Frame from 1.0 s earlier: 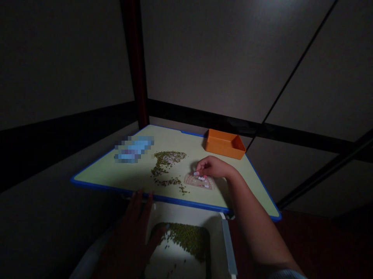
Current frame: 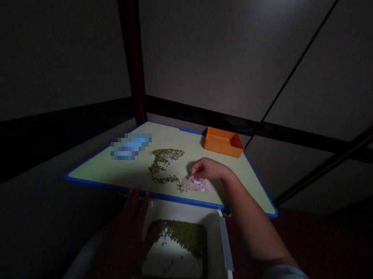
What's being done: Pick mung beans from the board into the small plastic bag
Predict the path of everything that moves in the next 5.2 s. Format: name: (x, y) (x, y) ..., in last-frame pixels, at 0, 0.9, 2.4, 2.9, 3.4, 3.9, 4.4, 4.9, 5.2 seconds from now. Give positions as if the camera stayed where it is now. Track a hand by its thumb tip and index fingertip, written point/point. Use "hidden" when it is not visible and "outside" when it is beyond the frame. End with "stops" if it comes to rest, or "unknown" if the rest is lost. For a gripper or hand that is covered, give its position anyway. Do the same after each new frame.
small pink translucent semicircular plastic bag: (195, 184) (194, 188) (192, 186) (193, 188) (192, 188) (187, 188) (189, 184) (187, 189) (193, 182)
right hand: (191, 180)/(193, 181) (189, 183)/(193, 184) (186, 182)/(190, 182) (187, 183)/(191, 183) (187, 182)/(191, 183) (182, 184)/(185, 185) (184, 180)/(189, 181) (180, 186)/(183, 186) (187, 175)/(191, 178)

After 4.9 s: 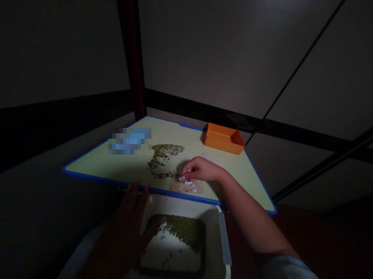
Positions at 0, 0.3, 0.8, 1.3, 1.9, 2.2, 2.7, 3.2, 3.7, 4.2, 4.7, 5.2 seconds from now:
small pink translucent semicircular plastic bag: (186, 185) (192, 178) (197, 174) (196, 181) (199, 179) (198, 178) (197, 174) (194, 172) (195, 172) (195, 175) (190, 170) (185, 169)
right hand: (180, 182)/(182, 182) (186, 171)/(190, 174) (194, 168)/(196, 170) (191, 177)/(195, 178) (199, 173)/(201, 175) (195, 171)/(198, 174) (198, 168)/(193, 171) (192, 166)/(190, 168) (192, 166)/(192, 169) (194, 168)/(192, 172) (189, 164)/(189, 167) (182, 164)/(183, 166)

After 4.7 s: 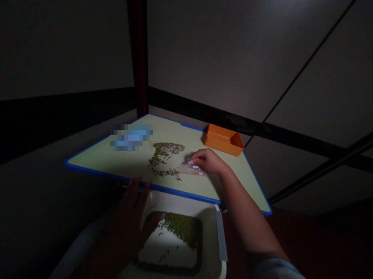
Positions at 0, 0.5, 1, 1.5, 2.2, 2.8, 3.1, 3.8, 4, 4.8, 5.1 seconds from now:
small pink translucent semicircular plastic bag: (190, 169) (185, 168) (185, 175) (185, 179) (198, 173) (199, 176) (200, 176) (198, 174) (198, 173) (199, 175) (199, 176)
right hand: (189, 163)/(189, 166) (182, 163)/(183, 165) (180, 168)/(183, 172) (185, 172)/(189, 175) (195, 165)/(200, 168) (197, 169)/(200, 171) stops

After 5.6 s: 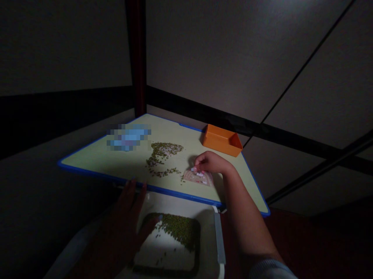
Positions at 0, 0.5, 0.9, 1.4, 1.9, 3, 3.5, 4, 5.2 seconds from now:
small pink translucent semicircular plastic bag: (197, 177) (197, 177) (197, 175) (197, 176) (195, 173) (196, 176) (192, 186) (198, 183) (199, 177)
right hand: (194, 170)/(196, 173) (193, 171)/(195, 173) (194, 168)/(197, 171) (193, 170)/(196, 173) (193, 165)/(195, 168) (192, 171)/(196, 173) (189, 180)/(196, 180) (197, 177)/(201, 178) (199, 172)/(201, 174)

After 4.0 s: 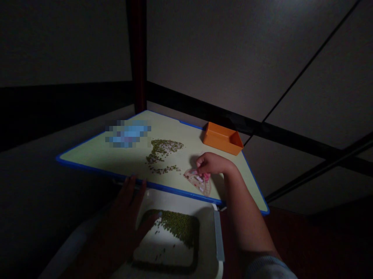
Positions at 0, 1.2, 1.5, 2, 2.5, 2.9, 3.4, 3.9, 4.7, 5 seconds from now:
right hand: (197, 175)/(201, 176) (199, 169)/(201, 172) (197, 169)/(200, 171) (196, 169)/(200, 172) (194, 170)/(197, 173) (189, 177)/(196, 177) (193, 169)/(198, 172) stops

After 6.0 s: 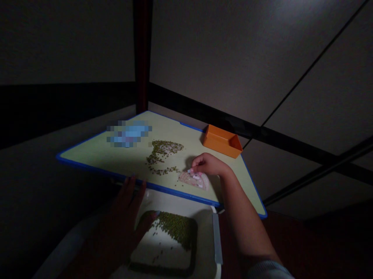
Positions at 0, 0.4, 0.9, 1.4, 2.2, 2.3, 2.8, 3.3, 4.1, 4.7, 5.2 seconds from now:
small pink translucent semicircular plastic bag: (194, 180) (195, 176) (193, 178) (194, 178) (193, 177) (192, 178) (189, 178) (188, 179) (190, 183) (189, 185) (185, 181)
right hand: (189, 173)/(193, 175) (192, 169)/(196, 172) (190, 171)/(194, 174) (190, 171)/(195, 174) (190, 170)/(194, 173) (188, 171)/(192, 173) (186, 171)/(191, 173) (183, 171)/(188, 173) (185, 176)/(190, 178) (183, 178)/(189, 180) (181, 174)/(186, 177)

